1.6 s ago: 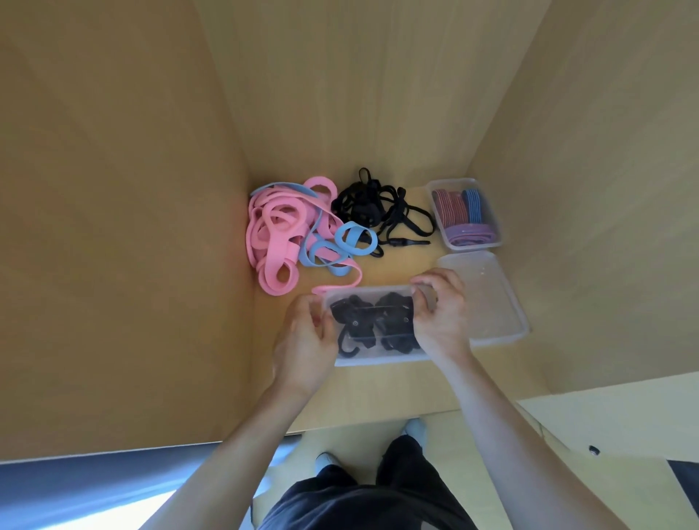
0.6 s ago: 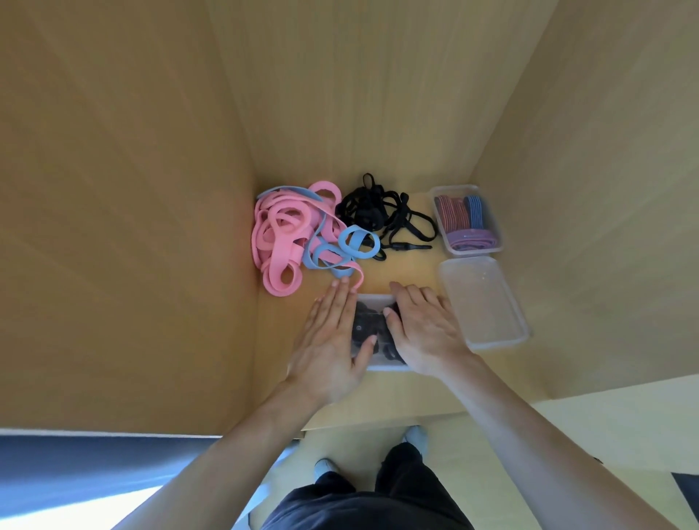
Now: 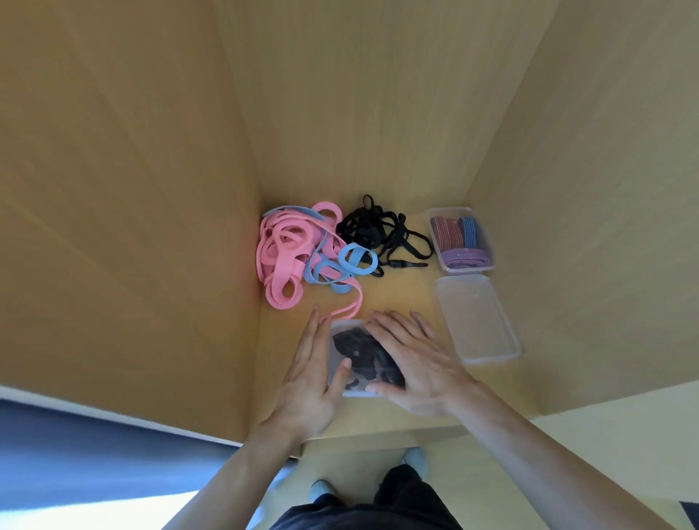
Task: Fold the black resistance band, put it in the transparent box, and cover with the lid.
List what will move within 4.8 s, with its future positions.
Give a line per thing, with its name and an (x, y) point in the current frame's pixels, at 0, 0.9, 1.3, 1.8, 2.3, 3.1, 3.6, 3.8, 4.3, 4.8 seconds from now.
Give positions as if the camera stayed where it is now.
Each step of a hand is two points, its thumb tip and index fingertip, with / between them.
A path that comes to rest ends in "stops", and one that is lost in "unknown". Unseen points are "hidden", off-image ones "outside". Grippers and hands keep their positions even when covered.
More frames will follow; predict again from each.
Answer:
lidded clear box of black bands: (375, 357) (372, 370) (376, 360) (378, 351) (377, 324) (386, 286) (472, 227) (474, 222) (481, 223) (481, 223)
left hand: (348, 357)/(328, 312) (364, 375)/(343, 319) (365, 380)/(331, 311) (355, 356)/(340, 308) (370, 317)/(338, 275) (338, 285)/(351, 285) (327, 354)/(323, 314) (320, 354)/(319, 317) (330, 337)/(341, 320) (329, 334)/(346, 319)
right hand: (365, 381)/(367, 321) (358, 398)/(365, 330) (361, 379)/(372, 318) (369, 361)/(379, 305) (390, 296)/(379, 291) (379, 335)/(388, 259) (455, 267)/(452, 214) (455, 275)/(454, 221) (407, 284)/(400, 261) (407, 284)/(401, 270)

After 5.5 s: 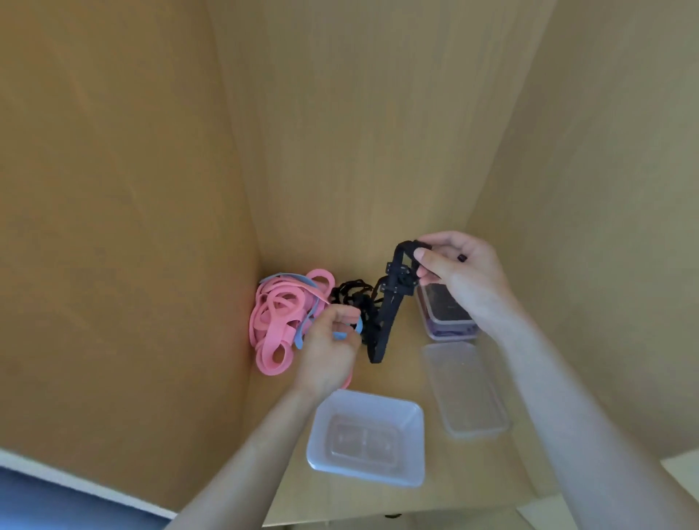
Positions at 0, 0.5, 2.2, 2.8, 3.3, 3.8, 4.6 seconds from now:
black resistance band with hooks: (394, 291) (426, 266) (474, 207) (496, 170) (500, 235) (454, 294) (402, 248)
left hand: (347, 337)/(357, 315) (418, 284)/(429, 294) unknown
right hand: (418, 255)/(416, 245) (459, 188)/(443, 167) outside unknown

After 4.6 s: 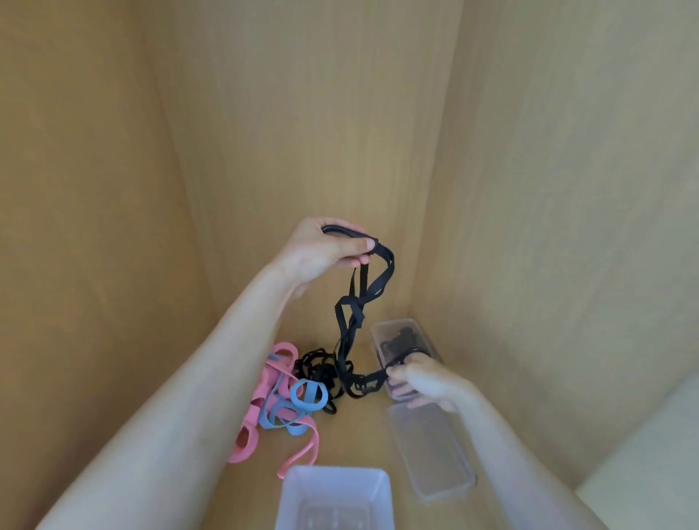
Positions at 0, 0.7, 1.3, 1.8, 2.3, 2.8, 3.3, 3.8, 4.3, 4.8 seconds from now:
black resistance band with hooks: (352, 317) (367, 297) (415, 258) (404, 275) (411, 287) (362, 302) (353, 289) (370, 286) (352, 289) (328, 297)
left hand: (373, 247)/(367, 237) (384, 180)/(378, 201) (337, 205)/(332, 199) (325, 231)/(318, 233) (325, 245)/(328, 243) (308, 247)/(314, 230) (315, 245)/(326, 235) (326, 291)/(342, 287) (315, 289)/(335, 283) (293, 277)/(299, 263)
right hand: (388, 373)/(391, 372) (381, 213)/(373, 207) (391, 189)/(393, 200) (355, 217)/(357, 230) (376, 240)/(373, 248) (345, 273)/(352, 288) (330, 297)/(325, 290) (367, 288)/(377, 285) (352, 295)/(351, 290) (316, 307)/(331, 309)

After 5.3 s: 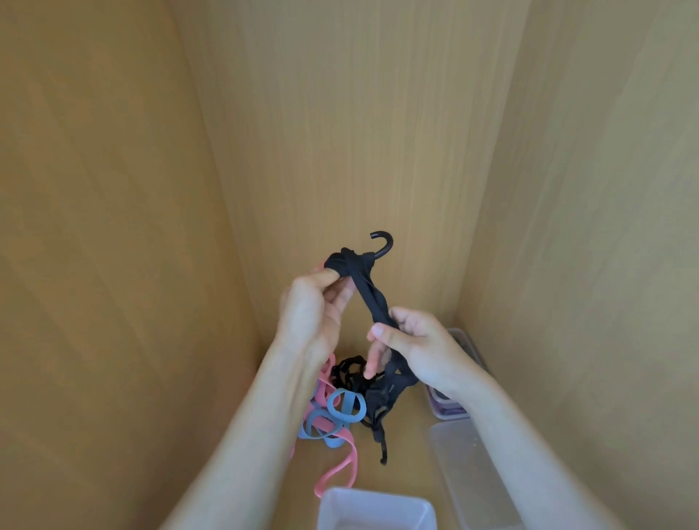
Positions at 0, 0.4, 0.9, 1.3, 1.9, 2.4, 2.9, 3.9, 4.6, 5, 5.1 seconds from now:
black resistance band with hooks: (374, 301) (375, 322) (379, 346) (373, 327) (362, 303) (339, 305) (376, 336) (382, 344) (361, 329) (364, 334) (366, 336)
left hand: (338, 273)/(347, 260) (359, 317)/(367, 309) (355, 347)/(362, 344) (346, 330)/(349, 321) (326, 285)/(320, 282) (304, 285)/(298, 284) (359, 318)/(357, 313) (361, 341)/(368, 339) (343, 336)/(338, 326) (343, 343)/(348, 321) (347, 342)/(353, 323)
right hand: (371, 328)/(369, 340) (382, 340)/(384, 363) (399, 341)/(406, 339) (382, 339)/(380, 330) (395, 353)/(385, 299) (371, 368)/(369, 375) (412, 359)/(418, 362) (390, 374)/(387, 352) (384, 366)/(370, 371) (372, 379)/(379, 391) (377, 386)/(384, 393)

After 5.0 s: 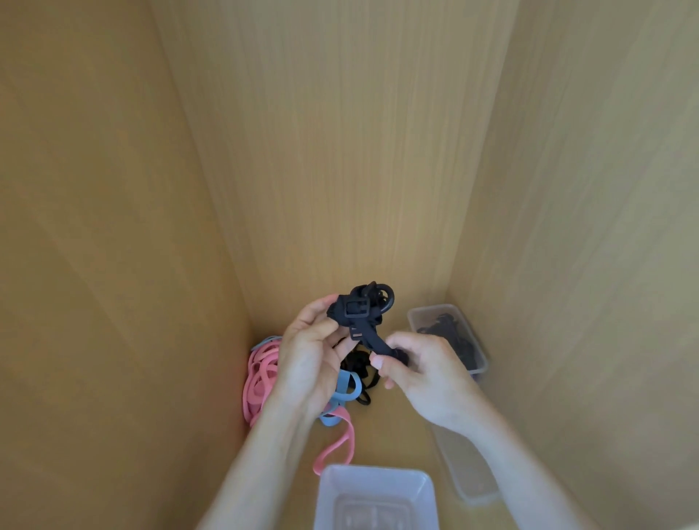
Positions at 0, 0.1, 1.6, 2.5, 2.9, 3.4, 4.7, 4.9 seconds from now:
black resistance band with hooks: (362, 311) (364, 313) (377, 341) (365, 335) (369, 331) (403, 406) (387, 424) (378, 444)
left hand: (340, 321)/(344, 299) (344, 320)/(350, 301) (347, 338)/(356, 324) (324, 345)/(332, 323) unknown
right hand: (371, 357)/(379, 369) (377, 363)/(384, 370) (417, 400)/(404, 324) (415, 390)/(390, 350) (436, 378)/(429, 379) (419, 415)/(413, 401) (384, 437)/(375, 396) (373, 455)/(368, 416)

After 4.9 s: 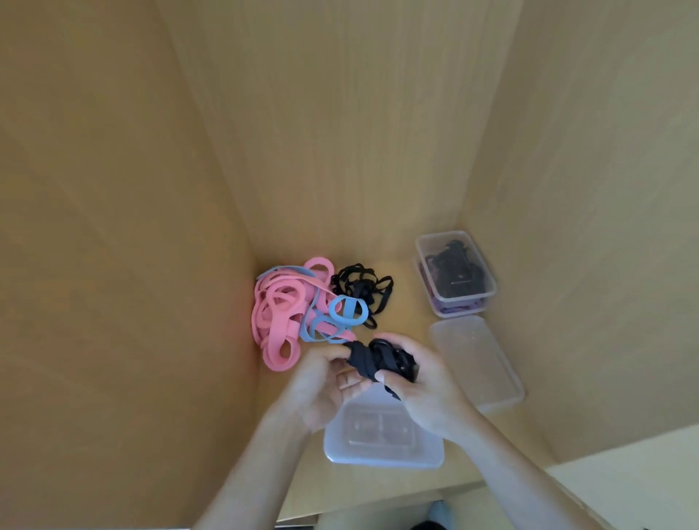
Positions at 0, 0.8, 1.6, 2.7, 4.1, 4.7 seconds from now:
open transparent box: (383, 428) (371, 432) (378, 428) (377, 426) (388, 414) (388, 414)
black resistance band with hooks: (382, 362) (372, 404) (355, 422) (353, 432) (363, 426) (363, 426)
left hand: (357, 357)/(366, 349) (369, 466)/(345, 375) (374, 472)/(348, 380) (377, 473)/(354, 402) (380, 460)/(352, 386) (380, 453)/(350, 383)
right hand: (378, 372)/(373, 337) (371, 405)/(372, 383) (363, 424)/(350, 411) (342, 420)/(349, 423) (384, 302)/(372, 292) (379, 309)/(366, 292)

